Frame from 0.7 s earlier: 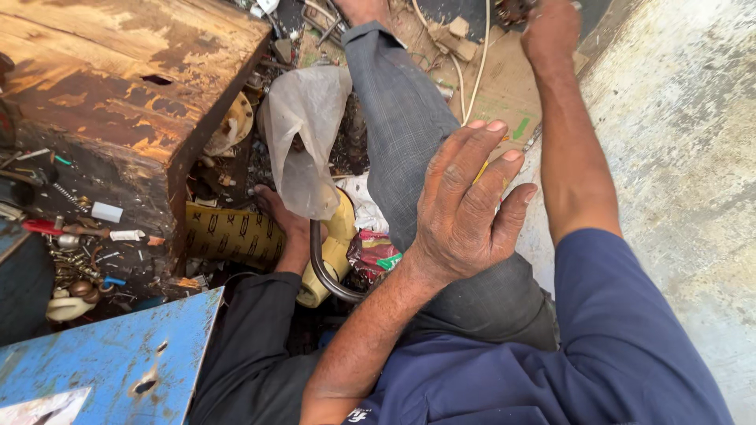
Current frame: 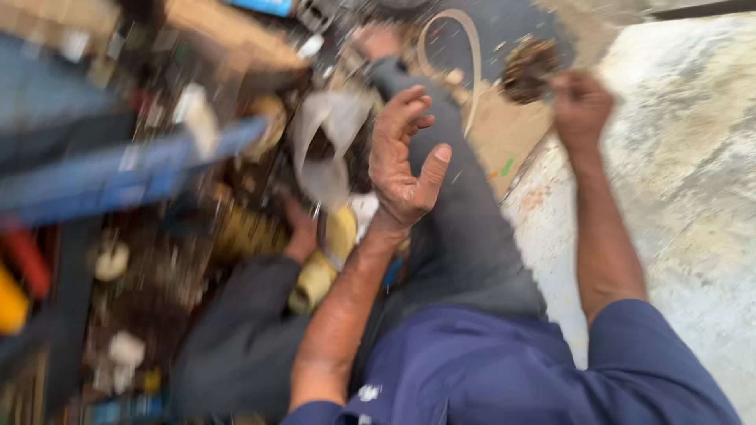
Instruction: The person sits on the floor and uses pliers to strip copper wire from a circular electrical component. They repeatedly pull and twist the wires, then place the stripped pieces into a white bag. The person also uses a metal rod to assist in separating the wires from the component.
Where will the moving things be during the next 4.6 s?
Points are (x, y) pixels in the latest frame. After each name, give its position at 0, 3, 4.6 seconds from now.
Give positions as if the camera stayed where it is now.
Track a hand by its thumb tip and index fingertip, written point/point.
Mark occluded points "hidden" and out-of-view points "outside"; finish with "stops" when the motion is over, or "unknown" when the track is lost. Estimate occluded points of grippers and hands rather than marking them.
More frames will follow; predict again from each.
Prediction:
round motor stator with copper windings and shaft: (530, 70) hidden (255, 172)
cutting pliers with yellow and red handles: (14, 277) (330, 284) (351, 194)
right hand: (561, 74)/(556, 78) (435, 268)/(404, 251) (388, 196)/(398, 164)

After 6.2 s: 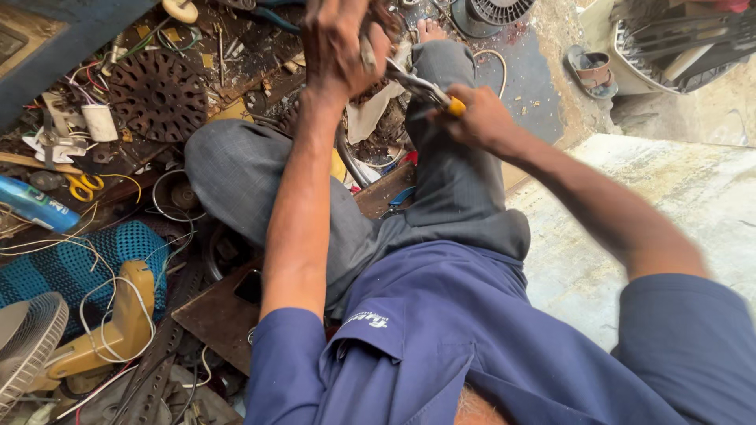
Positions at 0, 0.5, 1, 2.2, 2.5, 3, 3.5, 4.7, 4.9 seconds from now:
round motor stator with copper windings and shaft: hidden (365, 13) (353, 14) (360, 24) (359, 25) (358, 28) (357, 32) (365, 28) (345, 23)
cutting pliers with yellow and red handles: (425, 91) (430, 93) (419, 87) (473, 75) (468, 79) (450, 92) (462, 77) (432, 92) (424, 93)
right hand: (429, 118)/(444, 101) (444, 134)/(446, 124) (431, 118)/(460, 105) (482, 131)/(482, 129) (480, 123)/(482, 120) (479, 125)/(494, 107) (500, 138)/(496, 121) (438, 122)/(452, 105) (434, 122)/(458, 98)

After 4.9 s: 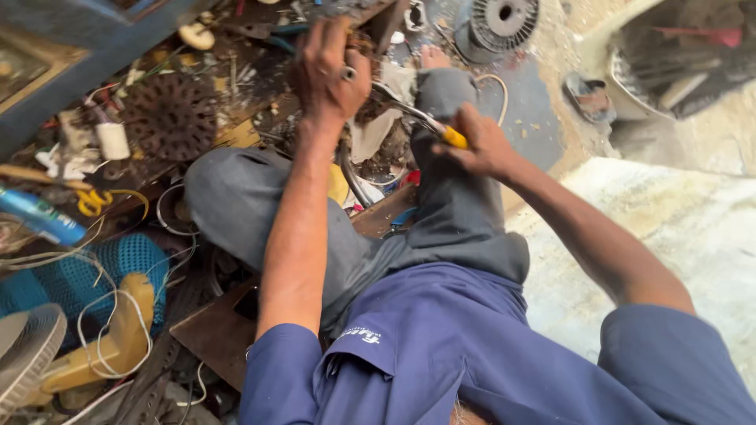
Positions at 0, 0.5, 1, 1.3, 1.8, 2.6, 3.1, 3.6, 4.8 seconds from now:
round motor stator with copper windings and shaft: (350, 53) (358, 49) (377, 51) (360, 31) (382, 49) (367, 56) (364, 58) (368, 70) (354, 39)
cutting pliers with yellow and red handles: (425, 119) (429, 115) (434, 111) (422, 92) (438, 110) (442, 119) (430, 113) (444, 123) (420, 103)
left hand: (349, 46)/(346, 17) (355, 43)/(359, 12) (376, 58)/(380, 8) (366, 32)/(359, 5) (382, 54)/(385, 8) (363, 52)/(368, 6) (370, 60)/(374, 27) (366, 71)/(367, 23) (358, 34)/(357, 14)
right hand: (435, 147)/(458, 124) (450, 153)/(452, 144) (439, 156)/(446, 144) (426, 126)/(447, 103) (450, 152)/(445, 139) (456, 157)/(459, 145) (443, 147)/(454, 131) (462, 173)/(458, 153) (430, 143)/(446, 124)

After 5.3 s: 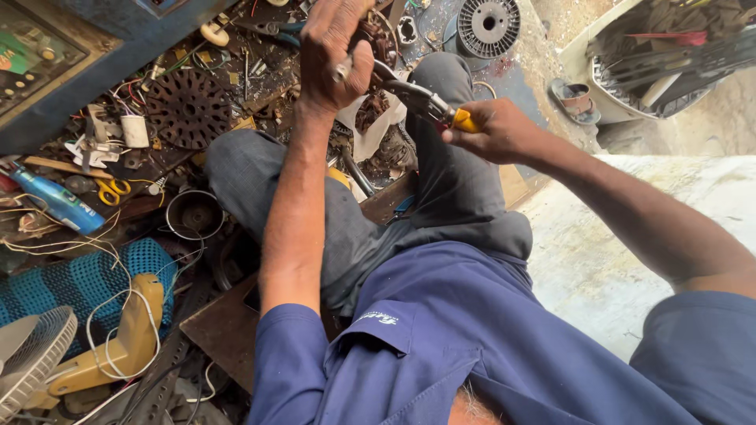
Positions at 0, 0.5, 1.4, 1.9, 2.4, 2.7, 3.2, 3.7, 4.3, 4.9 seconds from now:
round motor stator with copper windings and shaft: (366, 45) (362, 39) (366, 58) (368, 69) (365, 74) (362, 70) (363, 57) (360, 31) (361, 37) (376, 43)
cutting pliers with yellow and red handles: (428, 103) (419, 93) (475, 81) (474, 111) (450, 107) (450, 104) (444, 109) (434, 93) (427, 97) (428, 96)
left hand: (360, 40)/outside (359, 31)/(353, 32) unknown
right hand: (443, 139)/(450, 130) (429, 127)/(440, 116) (480, 114)/(507, 104) (494, 166)/(488, 160) (485, 153)/(480, 142) (492, 148)/(485, 139) (470, 154)/(464, 144) (457, 137)/(460, 128) (448, 133)/(464, 119) (437, 133)/(442, 120)

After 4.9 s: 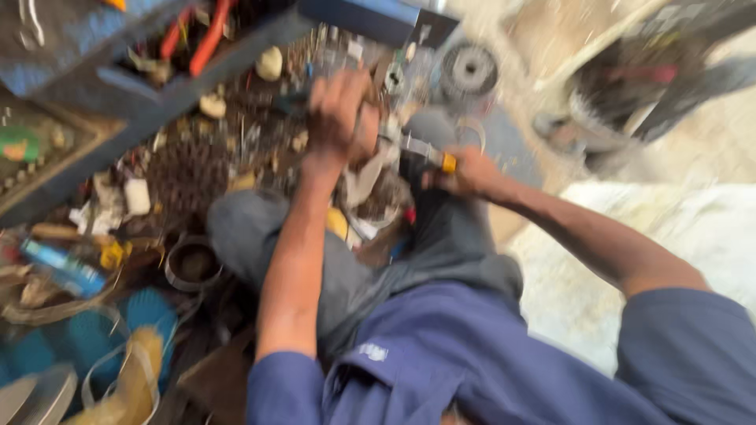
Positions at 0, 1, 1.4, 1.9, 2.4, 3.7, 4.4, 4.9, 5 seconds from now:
round motor stator with copper windings and shaft: (363, 109) (340, 112) (318, 112) (345, 116) (351, 118) (341, 115) (332, 109) (351, 121) (337, 106)
cutting pliers with yellow and red handles: (416, 148) (411, 149) (443, 140) (435, 149) (434, 153) (414, 157) (409, 152) (407, 161) (400, 147)
left hand: (362, 103)/(361, 76) (347, 103)/(343, 95) (297, 94)/(309, 79) (336, 104)/(334, 83) (350, 114)/(355, 86) (346, 110)/(349, 77) (327, 102)/(326, 75) (350, 123)/(343, 88) (350, 108)/(336, 82)
right hand: (426, 182)/(430, 169) (435, 168)/(442, 150) (453, 176)/(467, 167) (468, 195)/(465, 187) (470, 193)/(468, 182) (440, 193)/(440, 176) (426, 183)/(436, 168) (419, 192)/(426, 171) (412, 178)/(423, 163)

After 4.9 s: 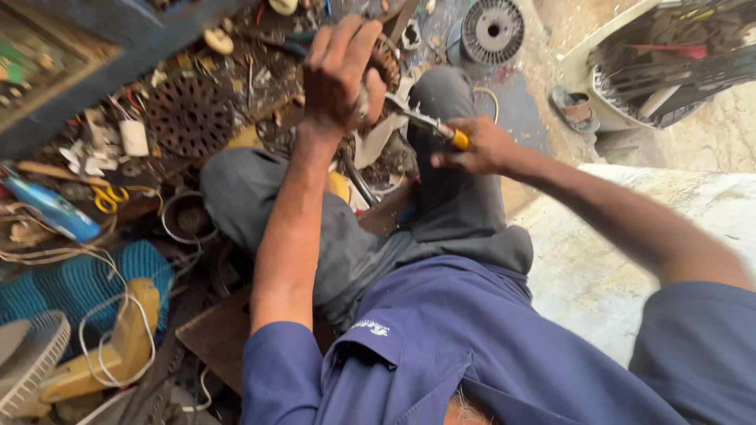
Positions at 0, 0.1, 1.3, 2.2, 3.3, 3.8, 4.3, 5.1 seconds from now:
round motor stator with copper windings and shaft: (372, 68) (355, 52) (341, 60) (372, 81) (383, 85) (368, 78) (371, 61) (370, 61)
cutting pliers with yellow and red handles: (425, 122) (419, 106) (465, 103) (469, 127) (441, 129) (429, 128) (430, 118) (430, 114)
left hand: (371, 70)/(366, 29) (369, 55)/(356, 24) (315, 36)/(329, 19) (371, 56)/(370, 55) (388, 80)/(389, 61) (366, 61)/(364, 40) (363, 46)/(366, 20) (367, 49)/(370, 20)
right hand: (435, 155)/(443, 134) (428, 140)/(441, 125) (484, 124)/(516, 112) (505, 178)/(497, 161) (456, 163)/(465, 152) (447, 167)/(465, 160) (449, 160)/(453, 157) (450, 145)/(460, 138)

